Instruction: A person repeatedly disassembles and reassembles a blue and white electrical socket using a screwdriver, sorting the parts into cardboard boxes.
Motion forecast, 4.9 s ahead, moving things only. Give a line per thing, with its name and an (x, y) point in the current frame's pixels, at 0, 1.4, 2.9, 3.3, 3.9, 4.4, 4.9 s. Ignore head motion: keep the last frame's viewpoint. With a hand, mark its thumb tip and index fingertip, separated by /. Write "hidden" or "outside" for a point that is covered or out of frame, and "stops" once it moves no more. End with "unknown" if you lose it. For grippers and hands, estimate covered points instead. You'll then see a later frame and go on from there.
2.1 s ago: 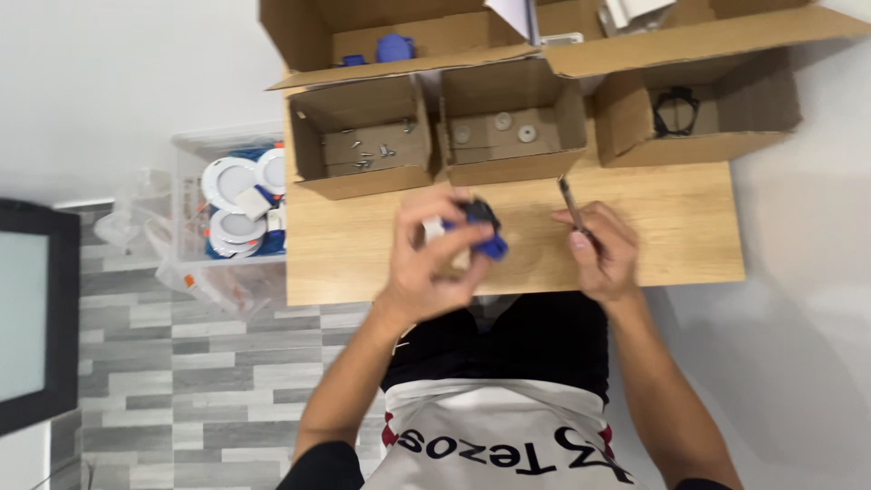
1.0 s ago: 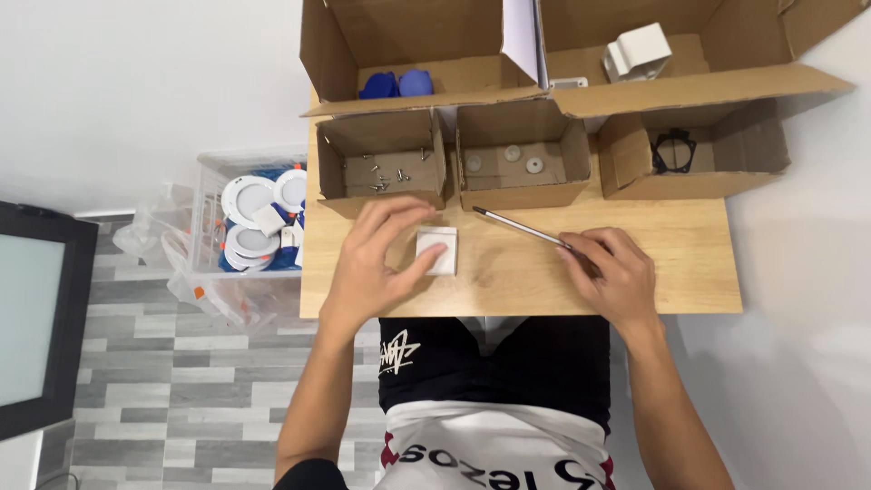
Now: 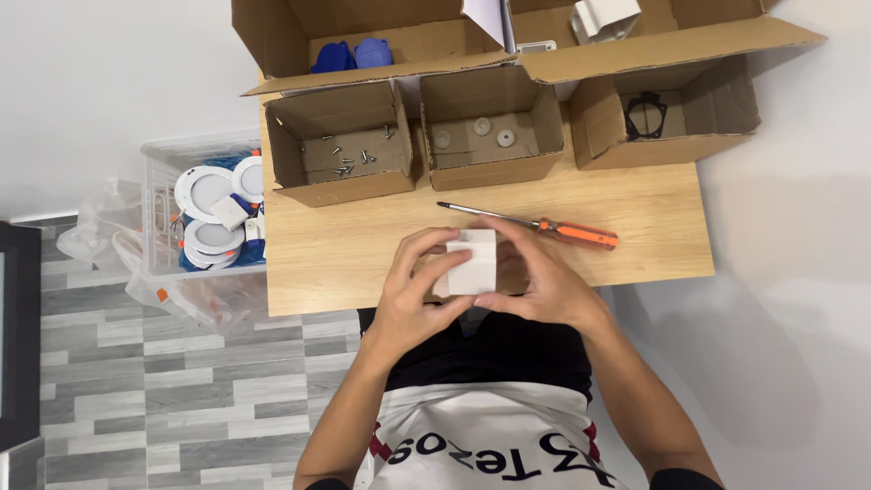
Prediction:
white socket housing: (471, 261) (480, 270) (474, 263) (474, 266) (476, 268) (486, 269) (490, 268)
left hand: (481, 291)/(469, 253) (470, 293)/(456, 231) (470, 296)/(460, 237) (460, 286)/(455, 236) (468, 309)/(450, 243) (492, 318)/(467, 249) (502, 316)/(478, 251)
right hand: (476, 302)/(485, 215) (497, 282)/(487, 242) (479, 286)/(489, 223) (507, 275)/(489, 229) (499, 290)/(486, 229) (486, 273)/(475, 236) (487, 269)/(480, 238)

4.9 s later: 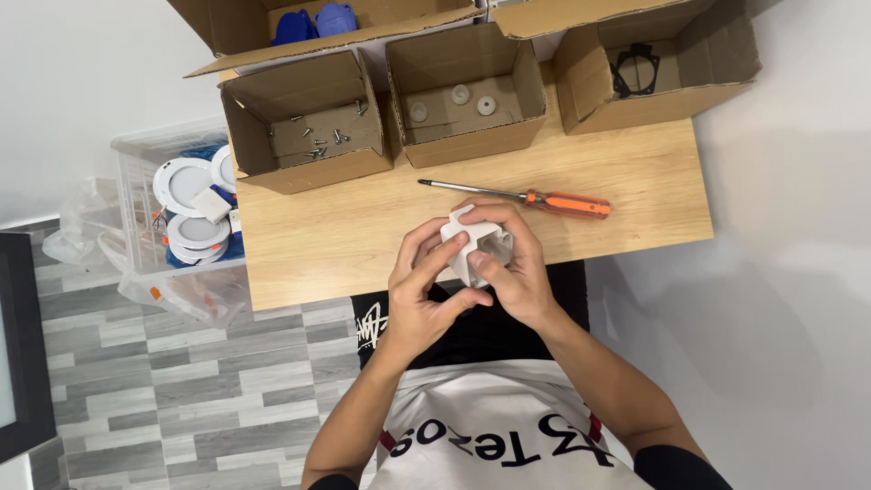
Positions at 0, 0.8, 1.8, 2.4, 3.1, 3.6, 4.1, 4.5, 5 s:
white socket housing: (474, 248) (475, 247) (473, 249) (472, 250) (471, 250) (470, 252) (466, 262) (454, 253) (547, 55)
left hand: (489, 298)/(460, 231) (492, 295)/(464, 227) (492, 295)/(462, 227) (489, 294)/(461, 226) (487, 296)/(459, 230) (482, 297)/(455, 230) (447, 297)/(440, 229) (453, 284)/(422, 245) (446, 268)/(419, 227)
right hand: (471, 249)/(462, 216) (472, 253)/(466, 219) (471, 248)/(463, 218) (467, 250)/(463, 218) (466, 250)/(462, 218) (476, 252)/(459, 218) (489, 260)/(458, 219) (486, 255)/(454, 208) (516, 102)/(572, 10)

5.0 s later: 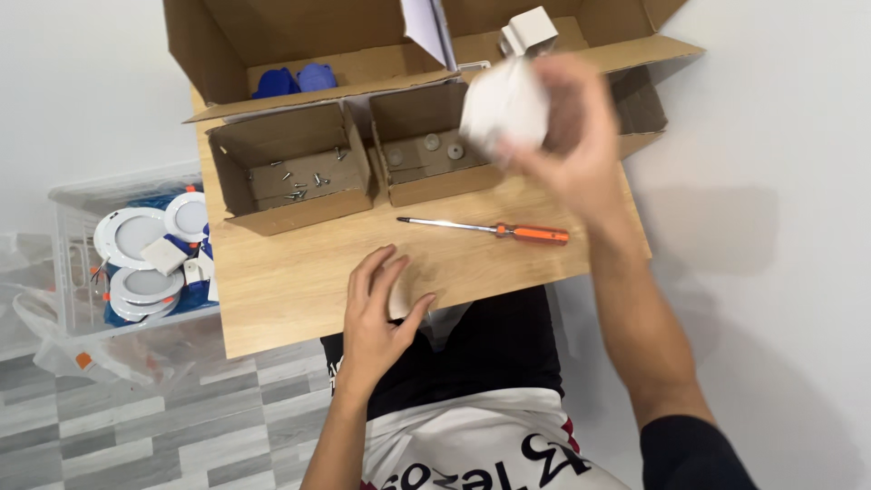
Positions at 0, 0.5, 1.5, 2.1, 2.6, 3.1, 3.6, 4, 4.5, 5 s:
white socket housing: (505, 109) (525, 40) stops
blue and white socket: hidden hidden hidden hidden (145, 255) (263, 269) (415, 269) (429, 264) stops
left hand: (431, 295)/(405, 258) (428, 298)/(411, 270) (158, 262)/(148, 259) (226, 239)/(207, 216) (136, 265)/(120, 264) (295, 294)/(228, 245) (420, 303)/(404, 237) (437, 298)/(433, 247) (439, 281)/(440, 264) (449, 289)/(438, 257)

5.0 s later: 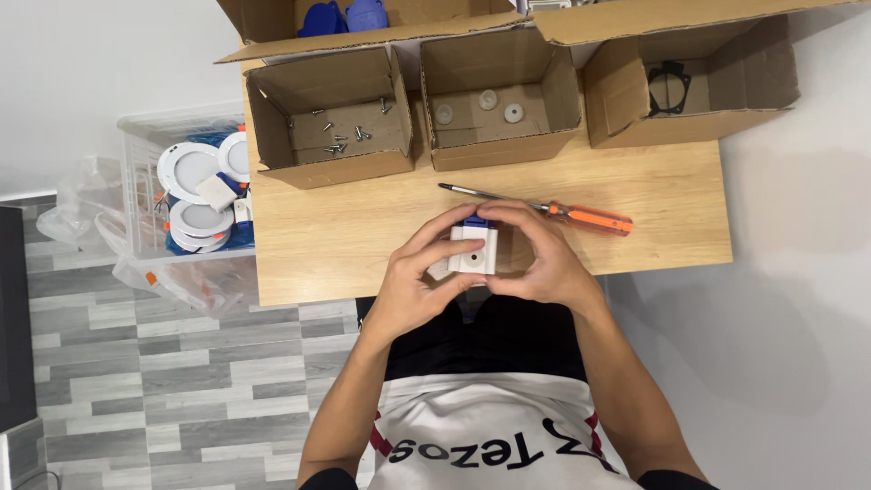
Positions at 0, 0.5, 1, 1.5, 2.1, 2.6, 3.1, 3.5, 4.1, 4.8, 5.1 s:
orange-handled screwdriver: (536, 206) (536, 206) (536, 206) (536, 206) (536, 206) (536, 206) (536, 206) (538, 208) (611, 237) (599, 262) (598, 265)
round white plastic cap: (474, 256) (475, 253) (475, 254) (474, 252) (473, 251) (459, 186) (494, 155) (518, 135) stops
left hand: (488, 278)/(482, 241) (489, 277)/(472, 244) (477, 274)/(479, 251) (477, 265)/(487, 253) (479, 257)/(491, 234) (479, 200)/(491, 177) (473, 146)/(488, 115) (511, 288)/(482, 219) (490, 265)/(474, 219) stops
right hand: (478, 276)/(480, 213) (479, 275)/(481, 212) (475, 275)/(480, 213) (474, 276)/(479, 214) (476, 277)/(481, 215) (477, 279)/(481, 217) (494, 287)/(505, 218) (575, 239)/(588, 199) (682, 247)/(686, 243) (664, 262)/(669, 256) (661, 256)/(653, 265)

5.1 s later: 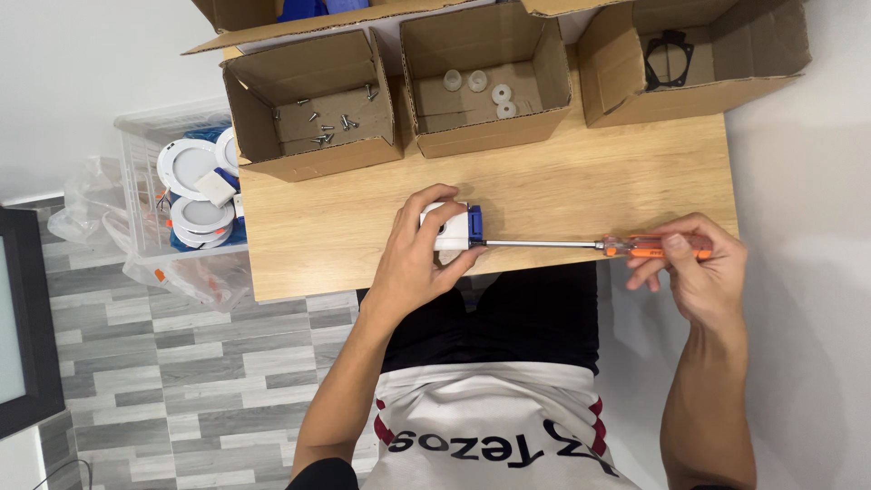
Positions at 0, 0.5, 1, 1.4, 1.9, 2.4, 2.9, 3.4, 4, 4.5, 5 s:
right hand: (663, 233)/(655, 243) (638, 256)/(653, 238) (647, 232)/(643, 224) (638, 254)/(657, 215) (645, 249)/(651, 234) (648, 235)/(639, 239) (637, 263)/(652, 239) (644, 258)/(651, 244) (653, 248)/(651, 238) (651, 261)/(648, 225) (649, 266)/(667, 239)

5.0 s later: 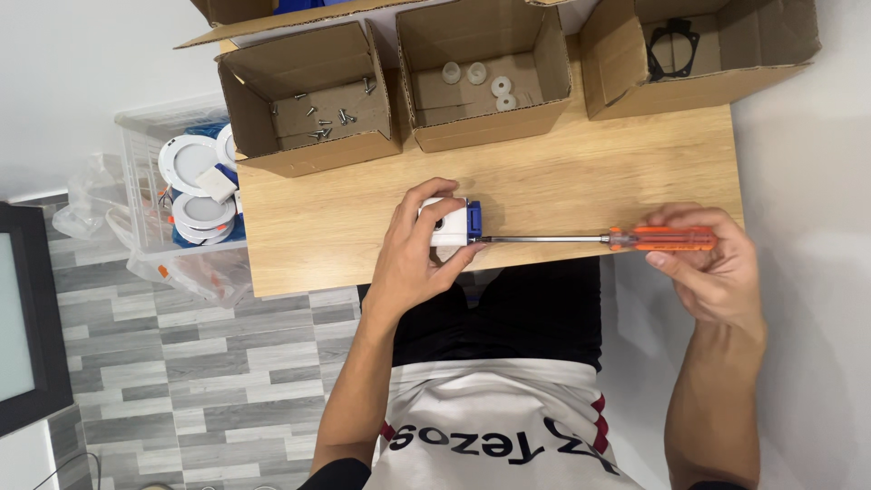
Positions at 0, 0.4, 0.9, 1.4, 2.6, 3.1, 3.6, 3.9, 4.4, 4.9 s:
orange-handled screwdriver: (602, 238) (599, 243) (599, 248) (603, 247) (631, 231) (626, 221) (619, 231) (615, 240) (610, 242) (605, 247)
left hand: (483, 243)/(461, 205) (483, 244)/(461, 204) (484, 244)/(460, 205) (483, 244)/(460, 204) (354, 105)/(349, 79) (478, 244)/(464, 194) (491, 255)/(474, 216) stops
right hand: (653, 260)/(672, 233) (666, 239)/(663, 235) (661, 244)/(646, 239) (660, 270)/(678, 271) (702, 255)/(719, 250) (716, 231)/(707, 223) (706, 230)/(694, 226) (700, 236)/(691, 233) (689, 236)/(682, 235) (669, 234)/(670, 265)

